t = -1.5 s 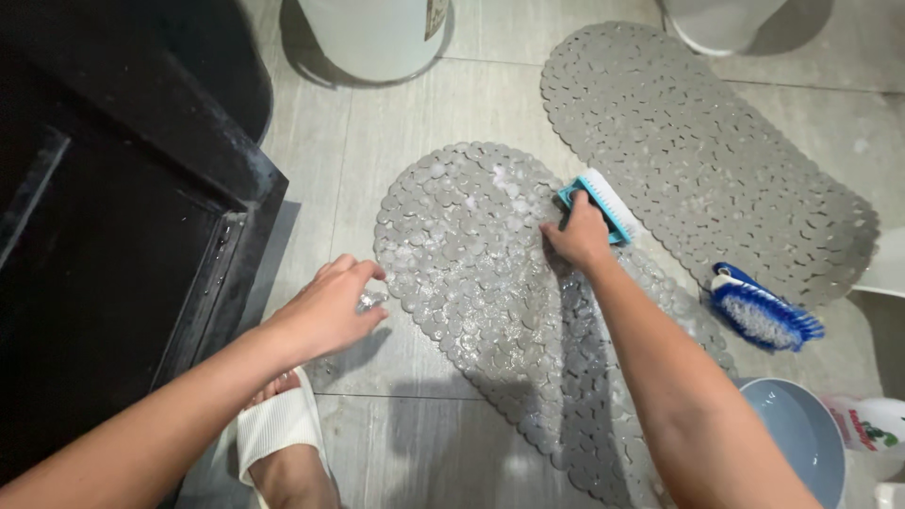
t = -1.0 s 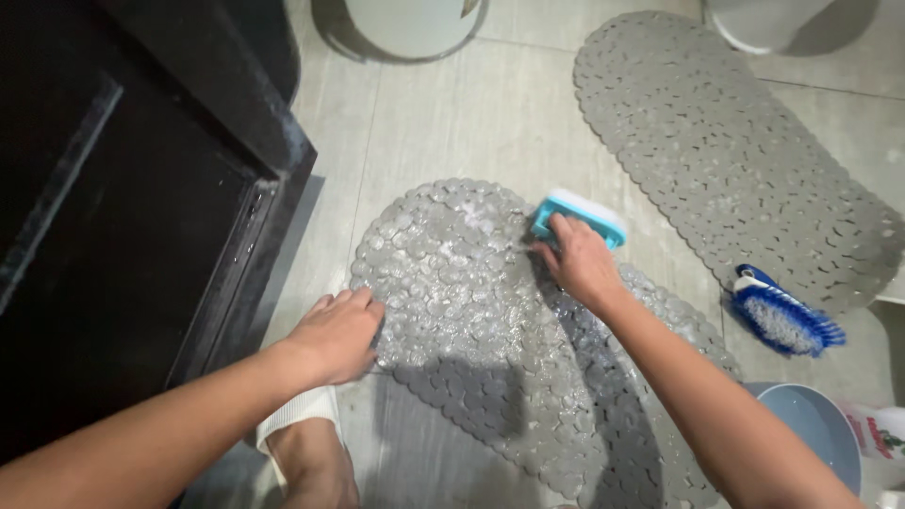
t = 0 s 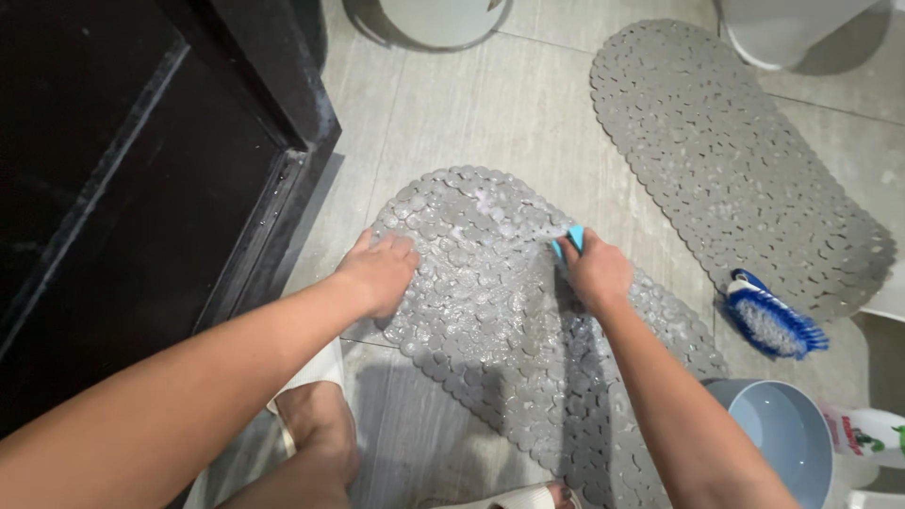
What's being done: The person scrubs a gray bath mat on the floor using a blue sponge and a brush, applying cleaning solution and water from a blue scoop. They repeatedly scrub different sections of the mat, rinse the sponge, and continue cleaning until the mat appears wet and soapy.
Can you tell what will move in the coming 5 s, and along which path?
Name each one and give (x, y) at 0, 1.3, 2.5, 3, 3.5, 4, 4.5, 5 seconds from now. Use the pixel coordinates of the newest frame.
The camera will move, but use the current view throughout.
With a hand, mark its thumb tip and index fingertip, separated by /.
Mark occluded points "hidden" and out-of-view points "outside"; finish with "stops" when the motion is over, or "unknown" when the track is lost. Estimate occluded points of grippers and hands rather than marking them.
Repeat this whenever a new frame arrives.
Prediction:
turquoise scrub brush: (570, 245) (471, 277) (407, 304) (409, 335) (430, 369) (415, 345) (384, 262) (387, 269)
left hand: (381, 293)/(407, 255) (348, 355)/(381, 297) (340, 331)/(368, 284) (341, 303)/(356, 276) (333, 290)/(354, 267) (341, 304)/(357, 282) (336, 326)/(364, 293) (337, 348)/(384, 306)
right hand: (554, 239)/(573, 246) (459, 294)/(485, 278) (394, 321)/(413, 292) (410, 350)/(411, 333) (421, 390)/(433, 358) (414, 365)/(430, 339) (375, 281)/(396, 260) (374, 285)/(404, 257)

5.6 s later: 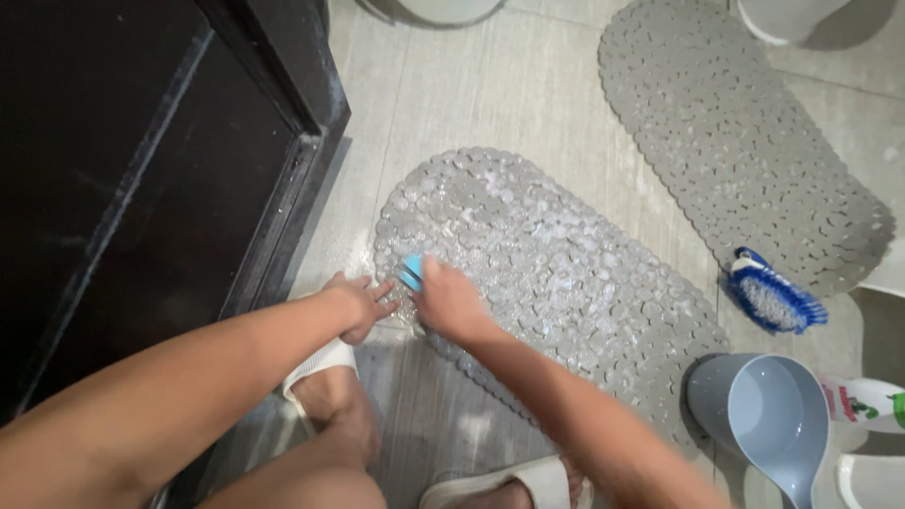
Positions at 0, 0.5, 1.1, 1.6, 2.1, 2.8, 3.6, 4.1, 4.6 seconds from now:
turquoise scrub brush: (414, 276) (452, 318) (459, 329) (430, 266) (492, 274) (457, 247) (531, 185) (532, 197) (518, 201)
left hand: (346, 331)/(400, 301) (343, 332)/(404, 300) (342, 333)/(402, 300) (374, 285)/(390, 268) (436, 272)/(432, 251) (460, 348)/(440, 305) (466, 319)/(453, 272) (478, 346)/(450, 270) (478, 344)/(448, 267)
right hand: (418, 290)/(429, 270) (452, 341)/(463, 305) (451, 353)/(465, 322) (421, 283)/(444, 262) (473, 281)/(507, 267) (444, 264)/(464, 242) (504, 196)/(539, 188) (509, 209)/(540, 199) (498, 214)/(531, 199)

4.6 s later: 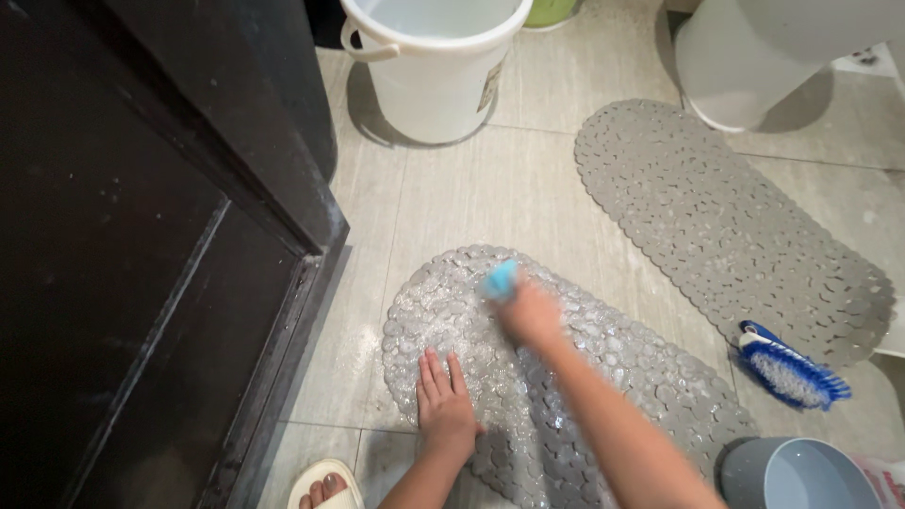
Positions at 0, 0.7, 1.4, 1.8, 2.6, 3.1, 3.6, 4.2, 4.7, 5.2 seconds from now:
turquoise scrub brush: (503, 284) (555, 260) (412, 313) (488, 251) (414, 267) (372, 294) (455, 251) (415, 273) (511, 253) (512, 248)
left hand: (483, 429)/(445, 354) (489, 421)/(450, 348) (462, 383)/(445, 352) (461, 378)/(447, 349) (469, 400)/(453, 350) (475, 385)/(439, 337) (467, 387)/(456, 347) (476, 381)/(458, 343) (469, 375)/(458, 345) (468, 381)/(457, 345)
right hand: (486, 298)/(515, 281) (529, 267)/(561, 256) (415, 314)/(425, 311) (478, 267)/(493, 255) (405, 290)/(420, 254) (373, 304)/(387, 270) (447, 270)/(463, 248) (408, 282)/(427, 248) (488, 255)/(524, 228) (489, 252)/(519, 234)

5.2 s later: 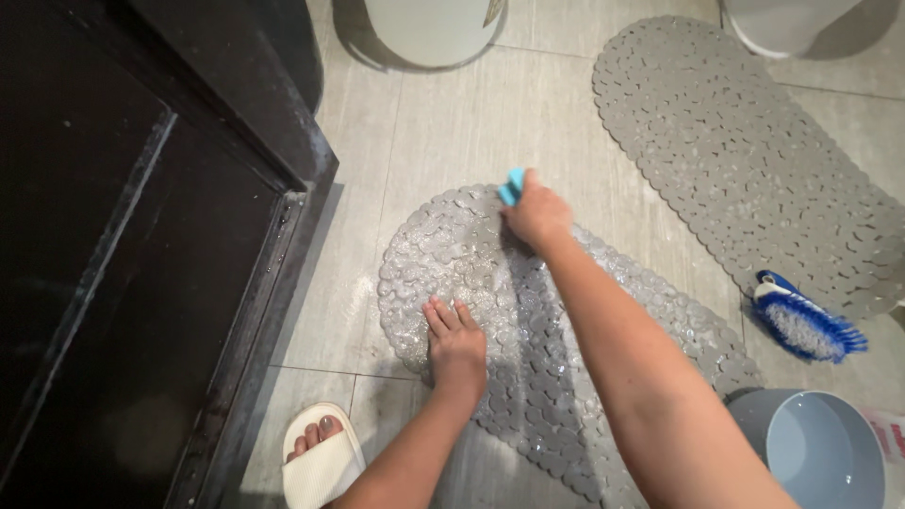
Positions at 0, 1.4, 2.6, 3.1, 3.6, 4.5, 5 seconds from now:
turquoise scrub brush: (516, 194) (455, 221) (566, 210) (395, 231) (482, 205) (489, 262) (502, 269)
right hand: (490, 197)/(524, 178) (447, 242)/(469, 207) (540, 207)/(574, 188) (391, 252)/(407, 216) (473, 223)/(494, 187) (492, 285)/(503, 258) (502, 292)/(508, 270)

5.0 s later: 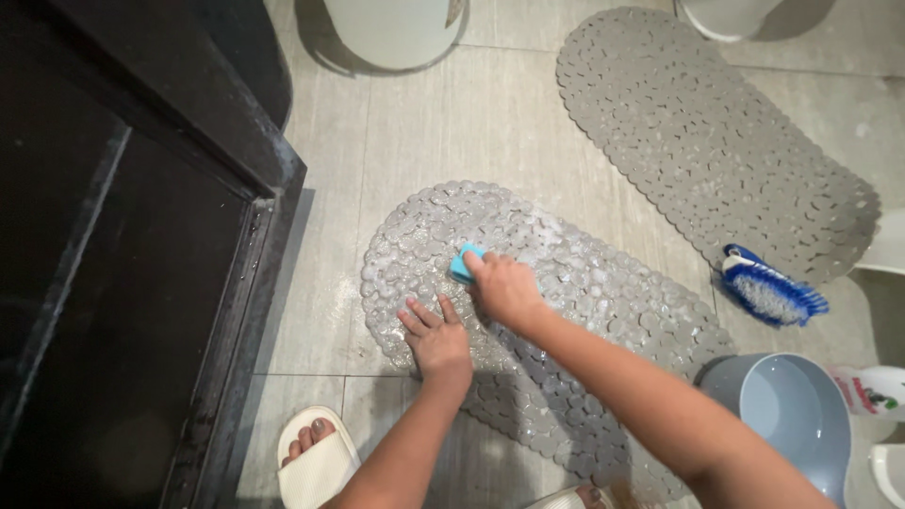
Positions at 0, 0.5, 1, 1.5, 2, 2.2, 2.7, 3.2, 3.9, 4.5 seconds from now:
turquoise scrub brush: (471, 266) (481, 262) (511, 233) (522, 224) (480, 285) (544, 289) (503, 284) (513, 259) (531, 231) (549, 232)
left hand: (446, 333)/(436, 296) (448, 342)/(435, 299) (448, 343)/(438, 307) (467, 371)/(437, 305) (463, 370)/(435, 309) (465, 378)/(435, 308) (468, 380)/(435, 310) (463, 370)/(437, 308) (463, 365)/(442, 303) (471, 373)/(442, 307)
right hand: (473, 287)/(477, 266) (490, 285)/(490, 262) (517, 252)/(519, 231) (506, 236)/(533, 222) (477, 308)/(488, 293) (534, 298)/(544, 300) (500, 299)/(519, 288) (505, 277)/(524, 264) (522, 246)/(552, 230) (533, 246)/(558, 238)

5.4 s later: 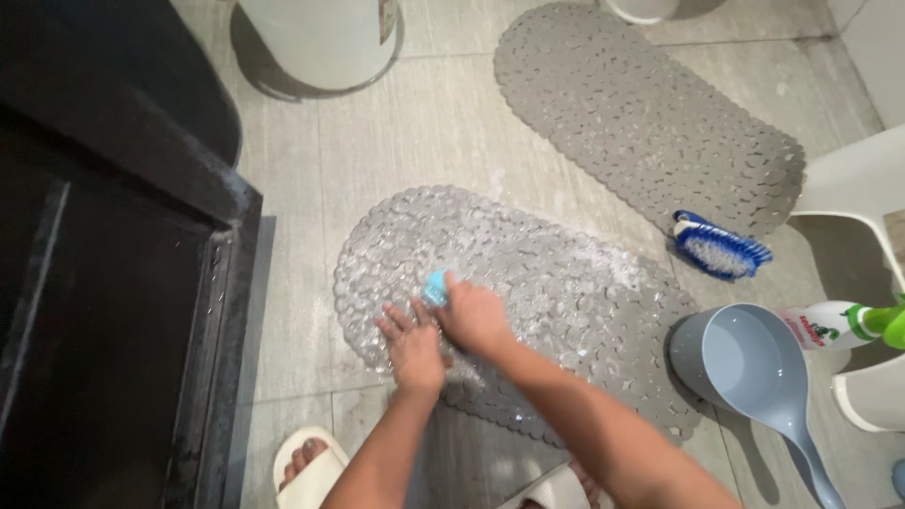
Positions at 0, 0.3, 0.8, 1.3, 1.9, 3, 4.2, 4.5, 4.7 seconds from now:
turquoise scrub brush: (440, 290) (471, 274) (480, 257) (483, 212) (474, 195) (427, 183) (379, 224) (346, 254) (370, 259)
left hand: (449, 364)/(410, 300) (429, 323)/(411, 301) (382, 312)/(383, 299) (366, 328)/(373, 327) (363, 337)/(366, 324) (365, 349)/(363, 322) (312, 281)/(325, 259) (304, 279)/(313, 249) (304, 283)/(313, 252)
right hand: (435, 309)/(452, 276) (451, 276)/(481, 250) (477, 278)/(486, 260) (486, 239)/(491, 216) (465, 214)/(474, 200) (409, 196)/(414, 176) (383, 240)/(382, 210) (342, 274)/(345, 246) (363, 277)/(363, 257)

